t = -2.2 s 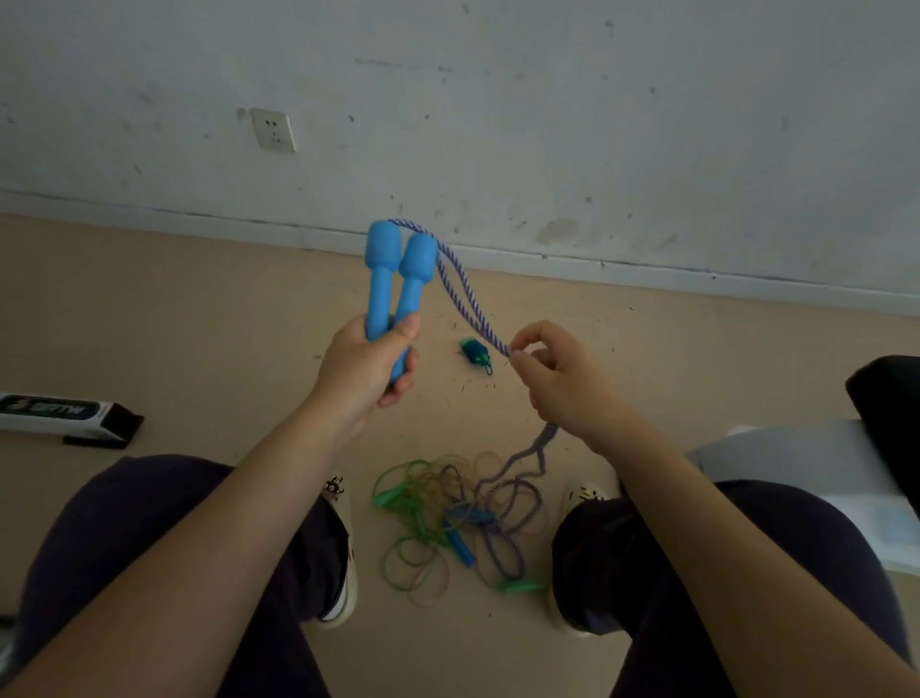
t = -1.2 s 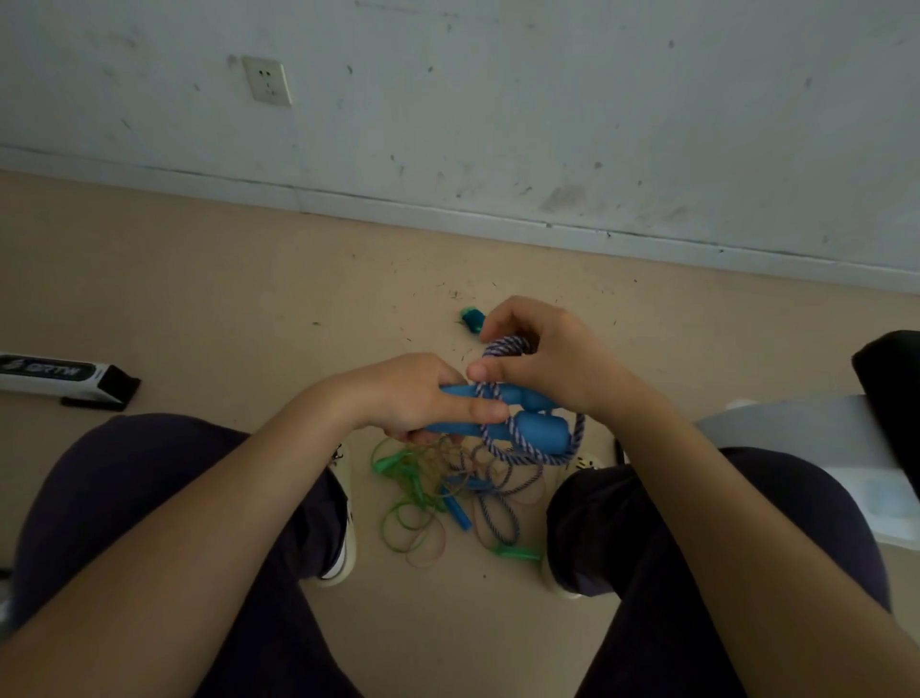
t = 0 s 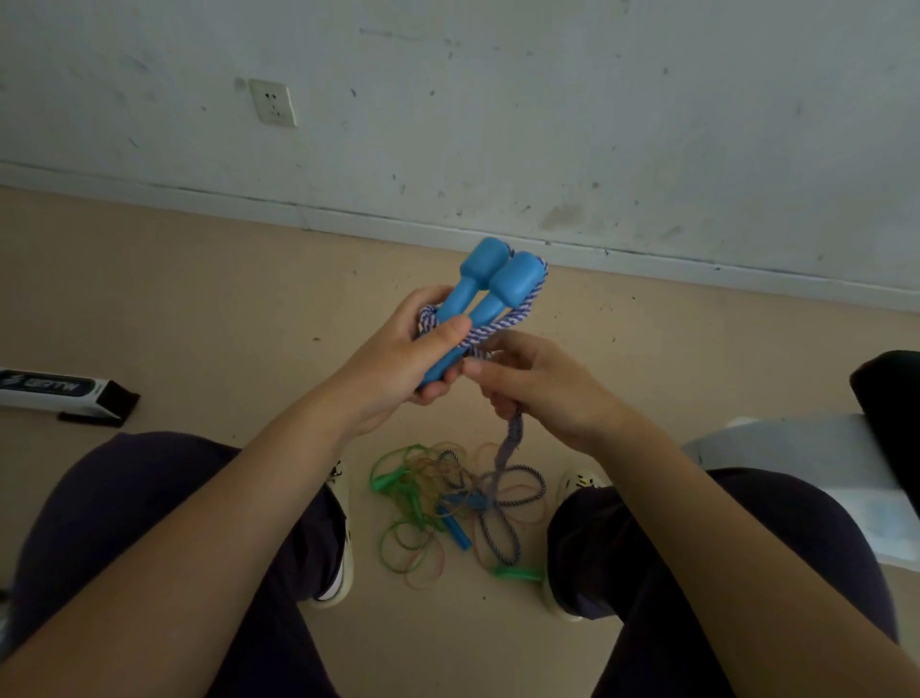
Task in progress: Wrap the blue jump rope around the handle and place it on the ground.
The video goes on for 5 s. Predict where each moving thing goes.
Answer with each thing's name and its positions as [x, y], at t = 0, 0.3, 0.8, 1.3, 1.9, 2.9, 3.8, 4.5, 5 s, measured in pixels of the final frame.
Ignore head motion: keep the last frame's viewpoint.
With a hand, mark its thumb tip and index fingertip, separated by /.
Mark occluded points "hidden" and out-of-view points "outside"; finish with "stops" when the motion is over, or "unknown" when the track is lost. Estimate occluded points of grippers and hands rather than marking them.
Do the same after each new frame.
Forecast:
blue-handled striped jump rope: [471, 309] [455, 300] [434, 287] [485, 389] [494, 409] [478, 313] [444, 289] [427, 287] [422, 292]
left hand: [464, 316]/[467, 297] [452, 307]/[437, 311] [436, 303]/[416, 304] [478, 389]/[474, 375] [504, 431]/[473, 415] [482, 335]/[458, 313] [442, 296]/[432, 296] [437, 296]/[414, 295] [430, 301]/[407, 289]
right hand: [463, 364]/[464, 357] [472, 359]/[478, 400] [495, 348]/[498, 385] [503, 350]/[509, 360] [472, 351]/[496, 356] [474, 348]/[468, 349] [499, 373]/[508, 326] [495, 333]/[498, 367] [493, 341]/[509, 378]

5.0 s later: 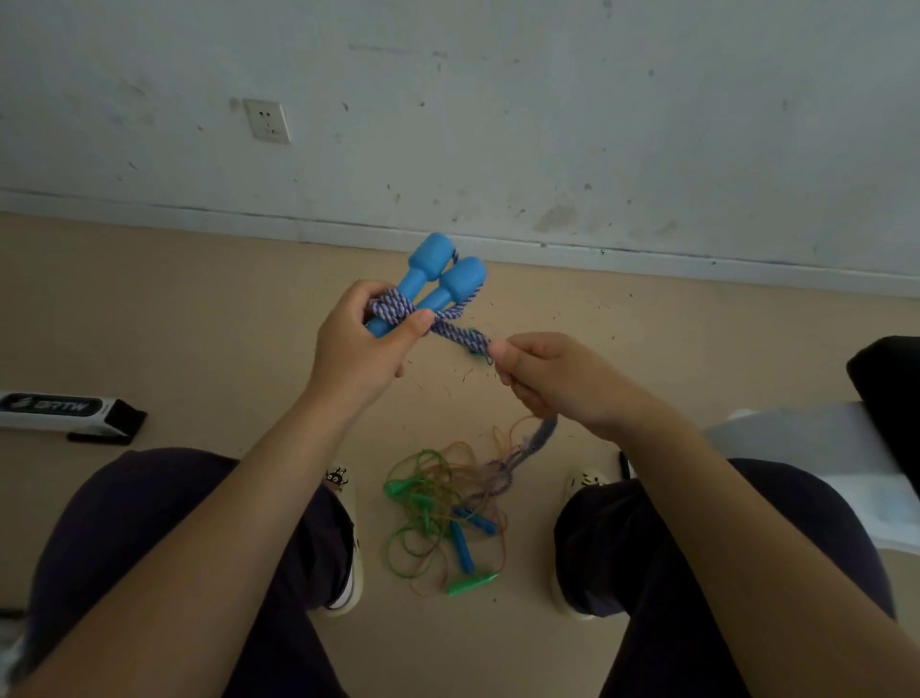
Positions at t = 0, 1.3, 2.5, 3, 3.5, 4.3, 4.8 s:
blue-handled striped jump rope: [417, 299] [482, 375] [451, 363] [490, 412] [475, 353] [434, 312] [499, 396]
left hand: [426, 308]/[402, 297] [502, 381]/[455, 343] [463, 383]/[452, 356] [490, 438]/[494, 391] [487, 377]/[484, 295] [450, 336]/[426, 290] [495, 430]/[492, 370]
right hand: [488, 344]/[505, 379] [476, 351]/[492, 351] [492, 353]/[515, 374] [478, 358]/[491, 351] [493, 325]/[481, 326] [479, 357]/[497, 378] [488, 345]/[516, 342]

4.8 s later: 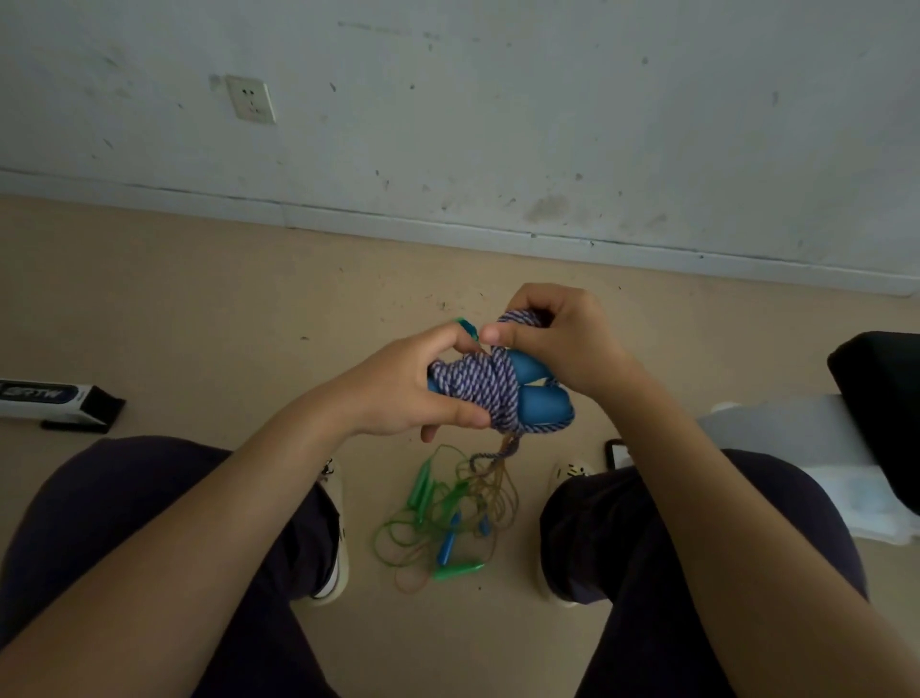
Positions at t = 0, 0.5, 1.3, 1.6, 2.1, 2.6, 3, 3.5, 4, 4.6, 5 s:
blue-handled striped jump rope: [489, 386] [482, 370] [443, 344] [475, 386] [474, 378] [438, 345] [428, 374] [451, 368] [415, 322] [405, 315] [385, 294]
tangled pink and green jump ropes: [447, 514] [447, 514] [466, 493] [496, 467] [490, 474] [484, 478] [490, 469] [486, 471] [483, 471] [469, 470] [468, 469]
left hand: [484, 420]/[482, 360] [482, 395]/[496, 301] [447, 369]/[441, 311] [472, 420]/[486, 345] [491, 402]/[488, 356] [450, 331]/[444, 321] [450, 379]/[439, 358] [465, 347]/[465, 272] [399, 281]/[400, 283] [445, 314]/[392, 284] [424, 295]/[377, 269]
right hand: [478, 333]/[506, 332] [478, 330]/[484, 320] [484, 343]/[490, 350] [475, 342]/[493, 342] [458, 339]/[483, 337] [473, 363]/[483, 363] [491, 332]/[501, 338] [497, 323]/[499, 336] [499, 372]/[488, 362] [480, 363]/[469, 348] [469, 360]/[476, 367]

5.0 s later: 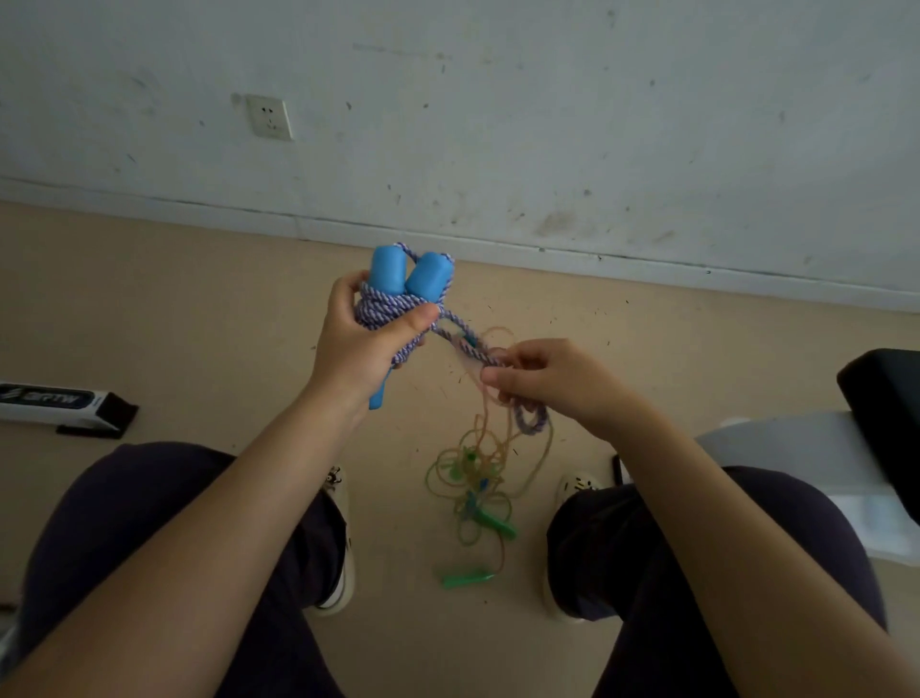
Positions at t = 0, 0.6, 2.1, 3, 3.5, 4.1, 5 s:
blue-handled striped jump rope: [398, 307] [396, 306] [424, 325] [444, 352] [453, 367] [447, 361] [444, 346]
tangled pink and green jump ropes: [477, 479] [470, 495] stops
left hand: [436, 308]/[391, 282] [434, 309]/[397, 278] [453, 329]/[429, 301] [469, 348]/[443, 331] [484, 365]/[462, 343] [473, 361]/[449, 337] [467, 334]/[454, 318]
right hand: [479, 372]/[485, 379] [465, 375]/[485, 369] [489, 353]/[496, 377] [494, 340]/[515, 351] [494, 322]/[519, 342] [544, 278]/[545, 312] [529, 308]/[532, 302]

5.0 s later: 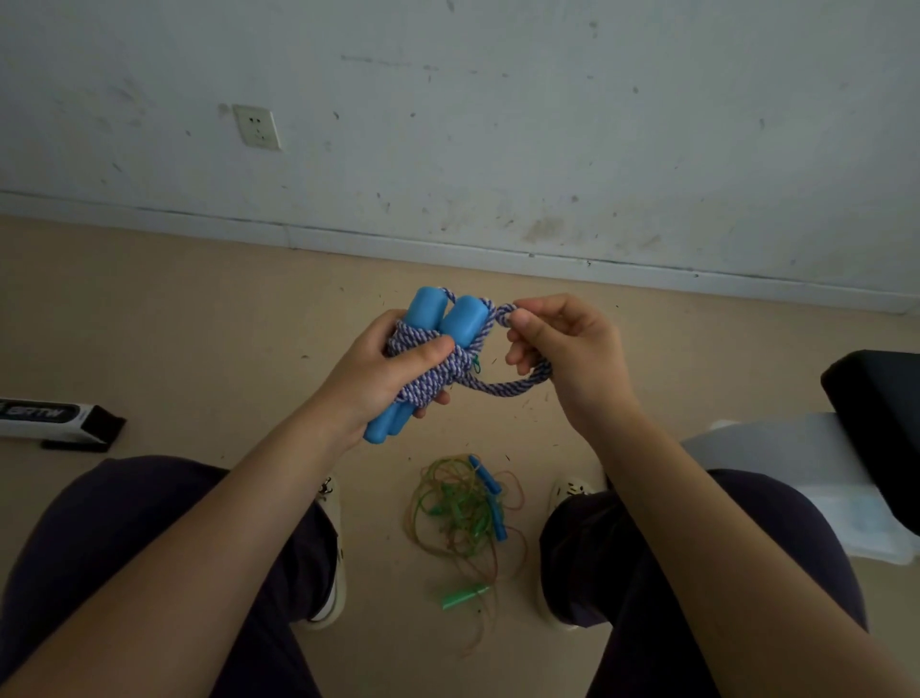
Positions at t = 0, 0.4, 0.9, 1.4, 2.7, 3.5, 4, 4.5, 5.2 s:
blue-handled striped jump rope: [430, 355] [447, 368] [450, 368] [443, 362] [451, 374] [451, 371] [453, 386] [463, 425] [448, 397]
left hand: [451, 343]/[440, 327] [468, 387]/[448, 341] [472, 399]/[459, 341] [467, 387]/[446, 337] [469, 408]/[461, 349] [464, 396]/[460, 343] [475, 403]/[468, 354] [485, 435]/[473, 402] [479, 378]/[460, 379]
right hand: [513, 316]/[516, 310] [493, 339]/[494, 332] [485, 362]/[491, 354] [481, 359]/[478, 336] [468, 368]/[488, 350] [477, 360]/[484, 340] [472, 347]/[459, 354] [488, 347]/[480, 332] [483, 355]/[461, 371]

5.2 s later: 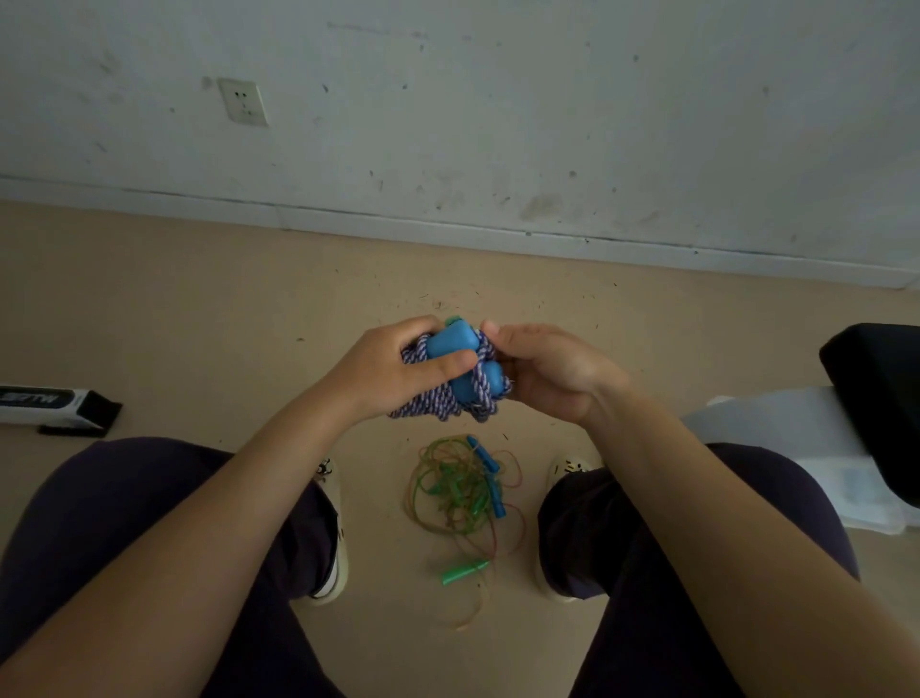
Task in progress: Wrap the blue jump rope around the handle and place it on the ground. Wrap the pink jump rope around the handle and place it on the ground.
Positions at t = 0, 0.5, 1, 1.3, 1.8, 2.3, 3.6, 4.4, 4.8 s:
blue-handled striped jump rope: [444, 374] [434, 370] [435, 373] [413, 390] [434, 414] [437, 396] [456, 356] [454, 350] hidden
tangled pink and green jump ropes: [457, 489] [457, 489] [457, 489] [457, 489] [457, 489] [457, 489] [457, 489] [449, 488] [460, 369]
left hand: [476, 353]/[456, 356] [461, 332]/[449, 346] [463, 358]/[445, 359] [438, 370]/[424, 368] [468, 384]/[457, 382] [472, 348]/[466, 354] [443, 345]/[429, 365] [457, 472]/[445, 478] [452, 349]/[445, 354]
right hand: [479, 330]/[458, 349] [486, 310]/[485, 330] [487, 319]/[512, 334] [493, 341]/[502, 350] [474, 330]/[483, 321] [459, 333]/[453, 345] [468, 342]/[474, 353] [456, 466]/[468, 473] [470, 359]/[479, 376]

